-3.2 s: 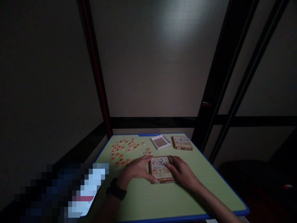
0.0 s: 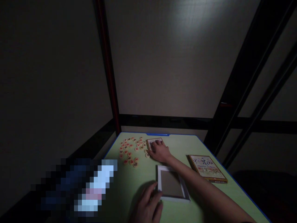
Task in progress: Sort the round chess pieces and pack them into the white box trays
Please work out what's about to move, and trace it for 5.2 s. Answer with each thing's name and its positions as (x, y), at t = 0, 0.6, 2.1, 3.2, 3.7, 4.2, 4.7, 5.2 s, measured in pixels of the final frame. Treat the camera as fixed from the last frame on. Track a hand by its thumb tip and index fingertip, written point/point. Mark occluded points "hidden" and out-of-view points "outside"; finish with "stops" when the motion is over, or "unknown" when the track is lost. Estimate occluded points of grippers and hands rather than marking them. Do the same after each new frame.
closed printed chess box: (207, 168) (207, 168) (207, 168) (194, 145) stops
white box tray: (172, 183) (172, 183) (172, 183) (171, 174) (164, 161) (163, 162) (164, 163) (165, 164)
printed chess box lid: (155, 146) (163, 152) (157, 142) stops
left hand: (158, 203)/(163, 194) (158, 203)/(163, 194) (157, 203)/(162, 194) (155, 187)/(160, 184) (149, 171)/(152, 164) unknown
right hand: (149, 151)/(152, 145) (157, 160)/(159, 153) (148, 146)/(152, 142) (186, 150)/(187, 142) (172, 164)/(169, 156) (172, 167)/(168, 164) (173, 169)/(173, 172) (159, 154)/(159, 158)

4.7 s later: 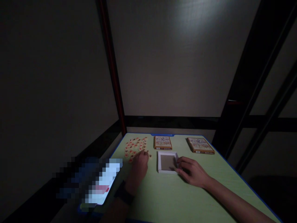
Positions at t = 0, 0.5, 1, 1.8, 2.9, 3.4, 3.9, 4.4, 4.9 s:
left hand: (143, 158)/(147, 158) (147, 163)/(152, 159) (145, 163)/(147, 161) (145, 162)/(145, 162) (158, 169)/(157, 172) (160, 169)/(158, 172) (163, 169)/(162, 166) (166, 173)/(163, 172) (166, 173)/(164, 173)
right hand: (176, 169)/(178, 172) (163, 153)/(163, 157) (151, 152)/(145, 154) (151, 151)/(144, 151) (149, 152)/(145, 151) (151, 151)/(144, 151) (155, 140)/(150, 140) (150, 140)/(144, 139) (149, 140)/(146, 141)

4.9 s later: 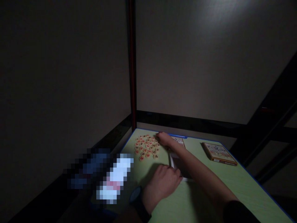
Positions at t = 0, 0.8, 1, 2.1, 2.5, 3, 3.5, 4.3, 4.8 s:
round wooden chess piece: hidden (157, 140) (159, 139) (180, 150) (180, 154) (178, 155) (173, 157) stops
left hand: (181, 179)/(177, 177) (181, 178)/(177, 176) (179, 172)/(175, 168) (179, 150)/(178, 148) (179, 153)/(176, 148) (170, 152)/(171, 150) (169, 162)/(171, 158) (174, 162)/(173, 158) (175, 163)/(172, 156)
right hand: (160, 139)/(156, 139) (158, 145)/(156, 143) (162, 144)/(159, 141) (183, 153)/(179, 149) (180, 156)/(177, 152) (180, 157)/(175, 153) (175, 160)/(171, 157) (176, 161)/(172, 157) (183, 163)/(174, 155)

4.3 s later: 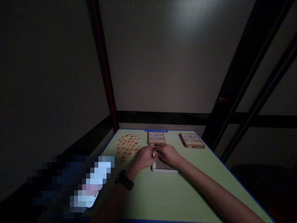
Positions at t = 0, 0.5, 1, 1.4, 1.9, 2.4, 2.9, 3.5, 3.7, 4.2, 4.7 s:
left hand: (155, 155)/(155, 152) (156, 156)/(154, 150) (156, 153)/(155, 152) (156, 153)/(156, 152) (155, 154)/(155, 151) (156, 154)/(156, 151) (155, 153)/(156, 150) (155, 154)/(156, 152) (157, 153)/(156, 150) (147, 145)/(148, 146) (152, 150)/(153, 150)
right hand: (157, 154)/(154, 151) (163, 155)/(155, 149) (165, 148)/(160, 147) (164, 149)/(160, 149) (158, 149)/(157, 150) (159, 151)/(156, 152) (159, 151)/(156, 152) (160, 149)/(157, 150) (161, 147)/(158, 147) (163, 143)/(161, 143) (161, 148)/(158, 147)

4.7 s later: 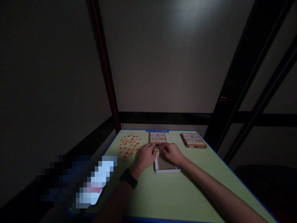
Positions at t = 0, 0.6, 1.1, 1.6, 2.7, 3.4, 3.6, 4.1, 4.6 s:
round wooden chess piece: hidden hidden hidden (137, 135) (157, 138) (163, 151) (162, 152) stops
left hand: (154, 150)/(155, 150) (155, 150)/(156, 151) (153, 147)/(154, 147) (135, 136)/(137, 136) (156, 139)/(156, 138) (158, 152)/(159, 146) (157, 157)/(159, 150) (158, 155)/(160, 152) (159, 155)/(160, 152)
right hand: (163, 148)/(159, 147) (160, 150)/(157, 149) (162, 147)/(158, 146) (163, 145)/(160, 145) (164, 146)/(159, 140) (165, 154)/(161, 151) stops

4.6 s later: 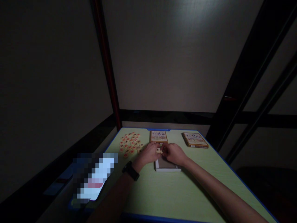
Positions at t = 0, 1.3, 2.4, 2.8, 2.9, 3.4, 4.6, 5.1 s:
round wooden chess piece: hidden hidden hidden hidden hidden hidden (132, 129) (165, 138)
left hand: (159, 154)/(160, 150) (157, 152)/(160, 150) (157, 152)/(159, 149) (157, 151)/(158, 145) (152, 142)/(153, 138) (124, 136)/(124, 134) (133, 130)/(132, 131) (164, 142)/(167, 143)
right hand: (165, 154)/(162, 152) (165, 154)/(162, 152) (165, 154)/(162, 152) (166, 154)/(162, 153) (166, 155)/(162, 152) (166, 154)/(163, 152) (166, 148)/(162, 148) (164, 142)/(161, 137)

